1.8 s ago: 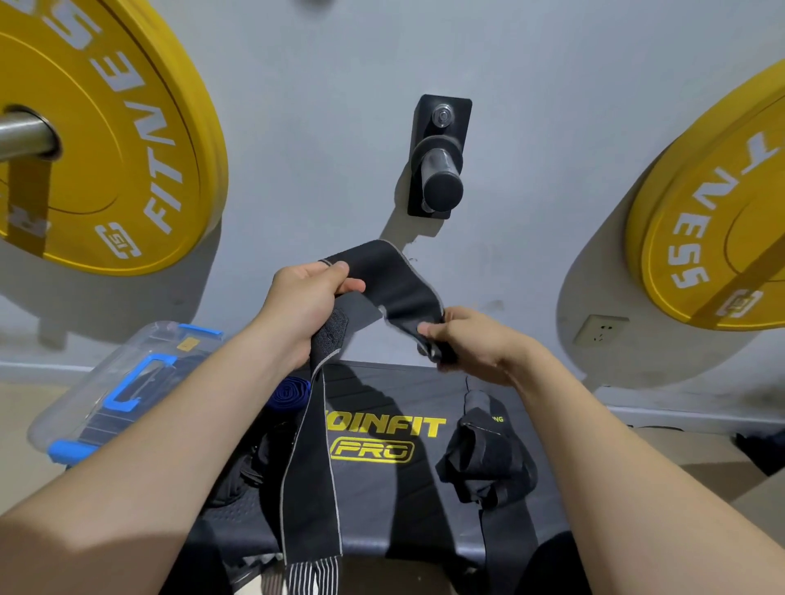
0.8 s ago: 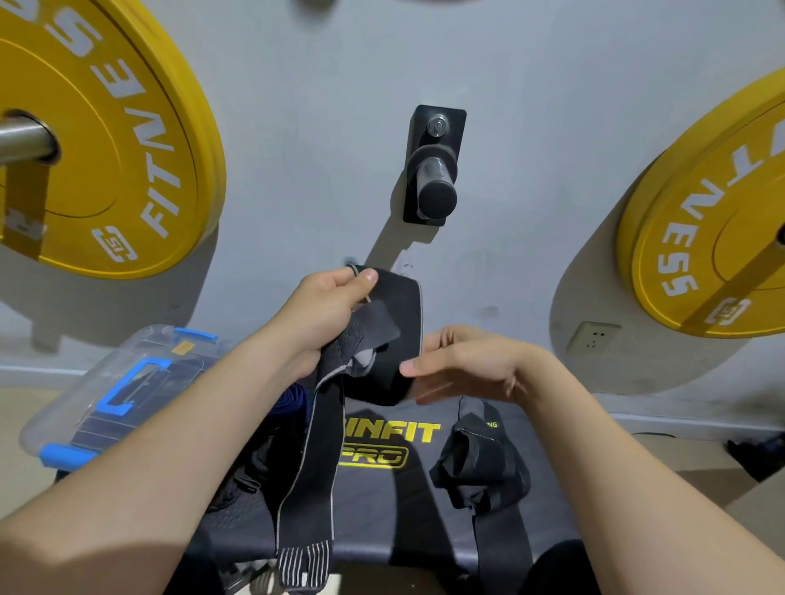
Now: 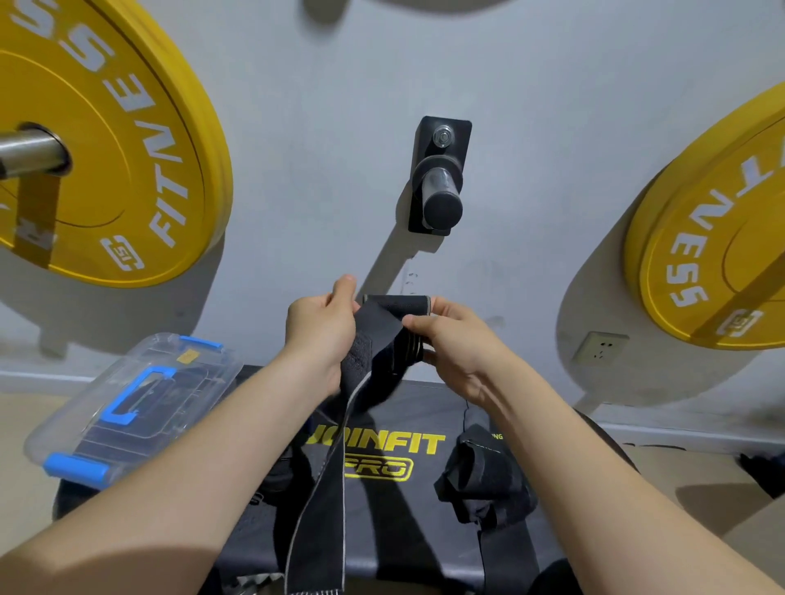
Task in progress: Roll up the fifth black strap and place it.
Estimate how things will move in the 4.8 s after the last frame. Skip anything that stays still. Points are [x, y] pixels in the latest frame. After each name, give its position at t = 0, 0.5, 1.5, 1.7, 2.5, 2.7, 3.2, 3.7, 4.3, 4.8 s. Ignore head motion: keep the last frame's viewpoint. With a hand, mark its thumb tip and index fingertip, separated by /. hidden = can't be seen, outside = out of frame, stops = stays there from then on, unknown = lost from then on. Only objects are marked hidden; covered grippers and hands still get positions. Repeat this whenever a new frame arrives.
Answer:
black wrap strap with white edging: [374, 343] [354, 355] [406, 388] [421, 382] [420, 348] [412, 343] [377, 339] [380, 338] [379, 345] [395, 349]
left hand: [349, 274]/[356, 312] [275, 267]/[314, 296] [349, 338]/[407, 311] [388, 335]/[426, 298] [366, 337]/[372, 356] [386, 280]/[399, 322] [373, 284]/[384, 270] [394, 310]/[387, 262] [397, 309]/[385, 272] [398, 279]/[399, 282]
right hand: [408, 326]/[396, 314] [361, 317]/[376, 324] [398, 311]/[397, 336] [412, 297]/[400, 323] [429, 292]/[440, 281] [416, 299]/[416, 290] [404, 310]/[394, 282] [408, 290]/[404, 274] [399, 300]/[399, 276] [415, 274]/[412, 264]

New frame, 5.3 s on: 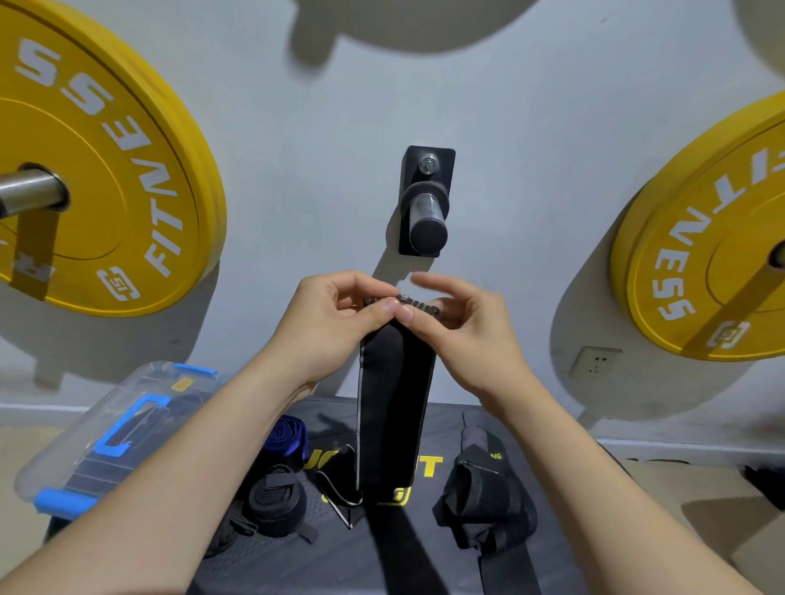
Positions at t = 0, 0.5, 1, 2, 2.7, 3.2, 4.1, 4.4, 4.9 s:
black wrap strap with white edging: [395, 374] [398, 373] [396, 371] [387, 366] [397, 374] [391, 367] [382, 364] [380, 363] [379, 374]
left hand: [393, 307]/[398, 296] [397, 297]/[399, 307] [398, 288]/[402, 316] [382, 299]/[380, 296] [386, 301]/[388, 307] [389, 305]/[386, 296] [386, 303]/[396, 305] [385, 294]/[376, 313] [372, 308]/[377, 311]
right hand: [402, 305]/[408, 287] [411, 314]/[401, 299] [403, 313]/[395, 297] [410, 293]/[391, 298] [400, 309]/[394, 297] [403, 293]/[393, 295] [413, 292]/[406, 322] [408, 277]/[381, 286] [392, 307]/[388, 314]

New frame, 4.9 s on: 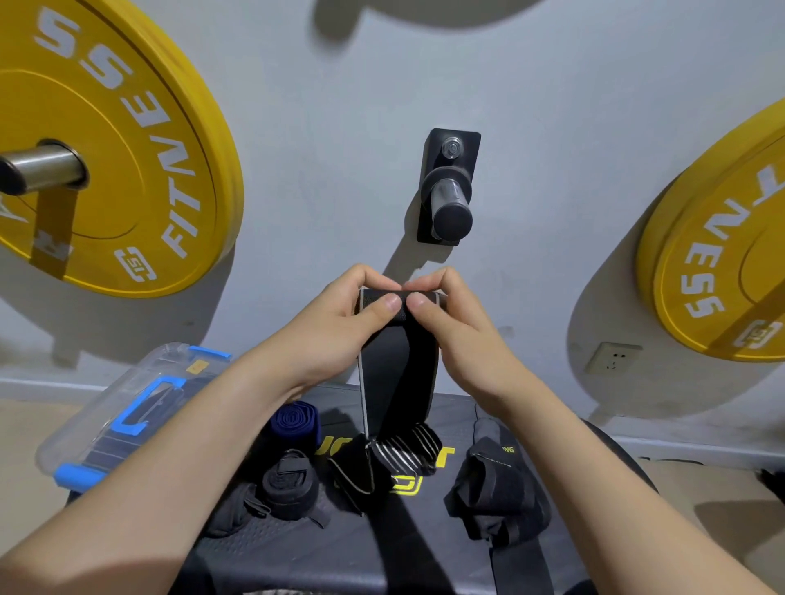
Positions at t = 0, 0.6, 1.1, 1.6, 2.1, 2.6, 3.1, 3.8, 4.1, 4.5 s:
black wrap strap with white edging: [399, 362] [398, 354] [398, 342] [390, 330] [399, 342] [397, 339] [401, 335] [397, 346] [405, 332] [389, 320]
left hand: [394, 294]/[398, 297] [404, 287]/[411, 293] [404, 278]/[399, 285] [392, 280]/[392, 273] [399, 303]/[403, 276] [396, 304]/[408, 277] [407, 277]/[402, 279] [393, 289]/[401, 281] [411, 274]/[413, 274] [390, 304]/[388, 270]
right hand: [414, 294]/[410, 301] [416, 284]/[416, 296] [415, 302]/[413, 281] [393, 334]/[407, 294] [412, 306]/[413, 289] [412, 307]/[406, 292] [418, 302]/[406, 276] [416, 295]/[409, 290] [427, 290]/[421, 279] [397, 324]/[393, 345]

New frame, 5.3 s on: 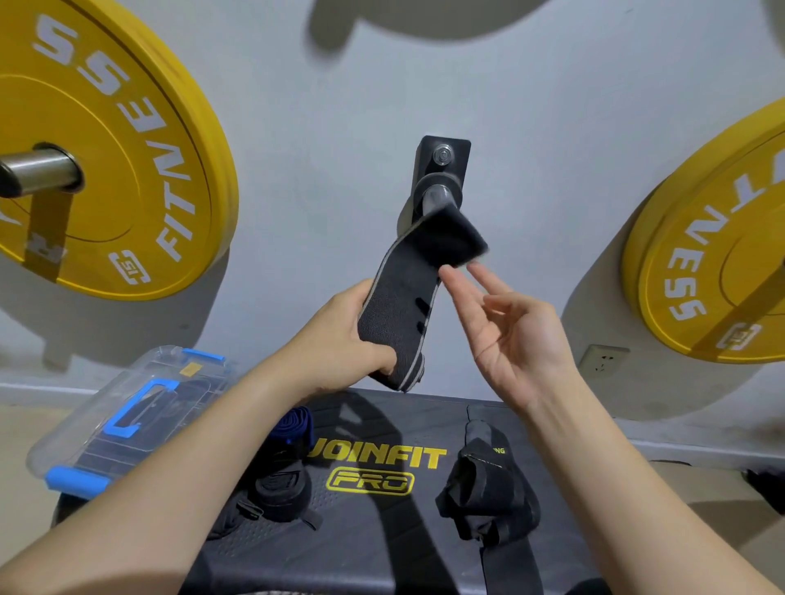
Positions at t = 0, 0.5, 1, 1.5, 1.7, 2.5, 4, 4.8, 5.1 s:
black wrap strap with white edging: [402, 307] [394, 310] [369, 302] [391, 309] [377, 302] [401, 309] [406, 331] [416, 331] [411, 320]
left hand: [392, 358]/[405, 313] [392, 311]/[400, 294] [356, 285]/[359, 282] [382, 294]/[379, 294] [353, 287]/[351, 290] [380, 317]/[398, 313] [392, 331]/[407, 330] [428, 381]/[420, 300] [430, 362]/[409, 290]
right hand: [474, 306]/[458, 273] [405, 331]/[384, 335] [380, 319]/[405, 299] [367, 341]/[411, 292] [375, 344]/[406, 285] [373, 329]/[403, 285] [439, 285]/[440, 287] [442, 304]/[427, 316] [437, 340]/[419, 329]

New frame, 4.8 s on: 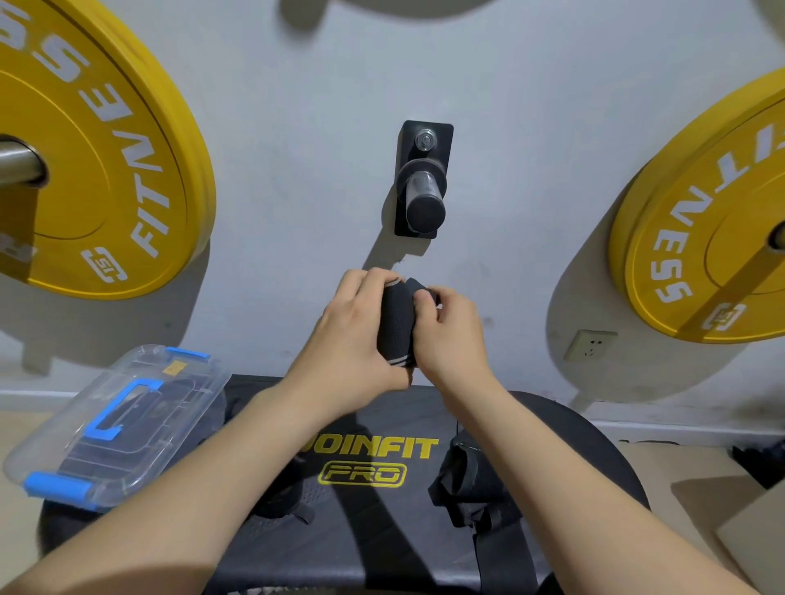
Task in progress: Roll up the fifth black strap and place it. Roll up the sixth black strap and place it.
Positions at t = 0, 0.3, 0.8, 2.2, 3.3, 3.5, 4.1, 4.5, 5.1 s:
black wrap strap with white edging: [400, 321] [394, 311] [395, 294] [312, 304] [343, 316] [349, 305] [331, 363] [325, 430] [308, 443]
left hand: [413, 372]/[403, 290] [413, 352]/[391, 279] [426, 344]/[390, 265] [320, 346]/[295, 292] [351, 276]/[324, 291] [355, 278]/[332, 268] [344, 354]/[326, 337] [269, 428]/[259, 431] [286, 434]/[280, 435]
right hand: [426, 293]/[411, 306] [422, 330]/[404, 320] [393, 329]/[366, 318] [367, 262]/[367, 282] [360, 271]/[373, 283] [371, 264]/[369, 296] [317, 393]/[329, 353] [339, 444]/[337, 415] [322, 453]/[327, 424]

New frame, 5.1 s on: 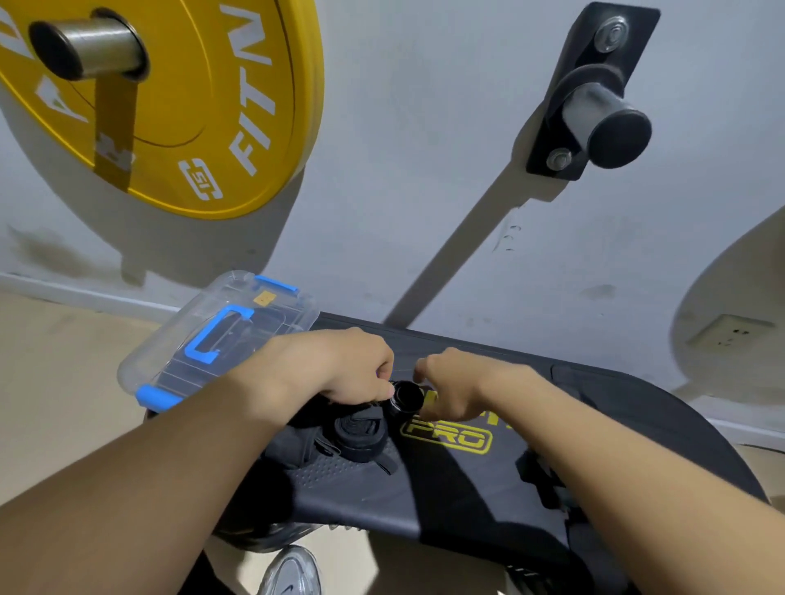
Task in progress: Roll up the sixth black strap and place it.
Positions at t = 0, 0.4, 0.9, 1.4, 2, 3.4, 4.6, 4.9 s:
black wrap strap with white edging: [407, 399] [414, 401] [423, 404] stops
black lifting strap with yellow lettering: [537, 472] [537, 472] [578, 479] [554, 448] [559, 444] [555, 424] [678, 411] [665, 420]
second black lifting strap with yellow lettering: [583, 534] [592, 495] [632, 530] [657, 506] [632, 536] [764, 432] outside outside
left hand: [391, 388]/[382, 387] [518, 422]/[503, 424] [556, 482]/[522, 465] [517, 461]/[500, 418] [540, 476]/[560, 446] [591, 360]/[543, 346] [713, 276]/[732, 279] [745, 328]/[721, 326]
right hand: [420, 410]/[422, 380] [567, 430]/[607, 426] [571, 480]/[588, 451] [635, 438]/[606, 387] [607, 481]/[634, 496] [705, 355]/[697, 354] outside/[773, 299] outside

